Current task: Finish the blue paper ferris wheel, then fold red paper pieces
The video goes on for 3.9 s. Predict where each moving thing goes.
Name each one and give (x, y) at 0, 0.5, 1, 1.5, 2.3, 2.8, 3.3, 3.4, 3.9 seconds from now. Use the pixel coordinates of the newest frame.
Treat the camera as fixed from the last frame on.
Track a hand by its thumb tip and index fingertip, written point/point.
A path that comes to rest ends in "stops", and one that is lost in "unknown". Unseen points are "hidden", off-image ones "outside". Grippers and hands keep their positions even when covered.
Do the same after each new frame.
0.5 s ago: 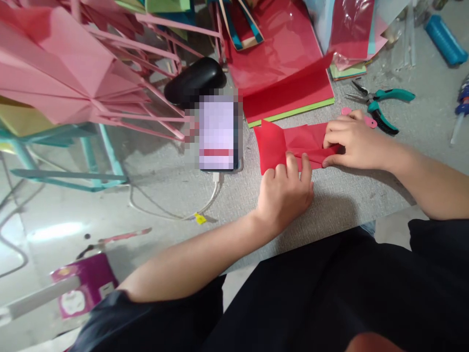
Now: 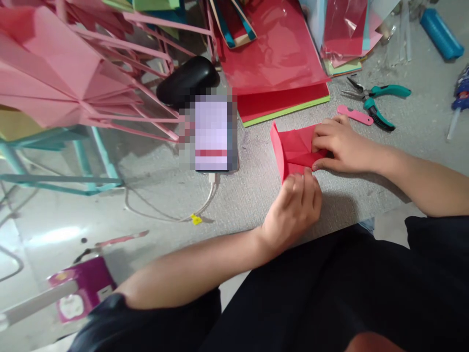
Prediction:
red folding paper: (298, 150) (287, 147) (288, 146) (288, 146) (284, 147) (286, 147) (286, 150) (297, 153) (330, 159)
left hand: (311, 193)/(317, 177) (319, 193)/(312, 159) (318, 194)/(307, 156) (316, 195)/(317, 159) (313, 194)/(319, 160) (313, 195)/(319, 161) (310, 175)/(298, 183) (307, 173)/(299, 182) (309, 166)/(283, 128)
right hand: (307, 165)/(315, 158) (309, 159)/(316, 158) (313, 159)/(316, 144) (323, 148)/(313, 157) (307, 145)/(303, 129) (315, 147)/(321, 148) (309, 160)/(322, 170) (324, 155)/(314, 150) (326, 162)/(311, 133)

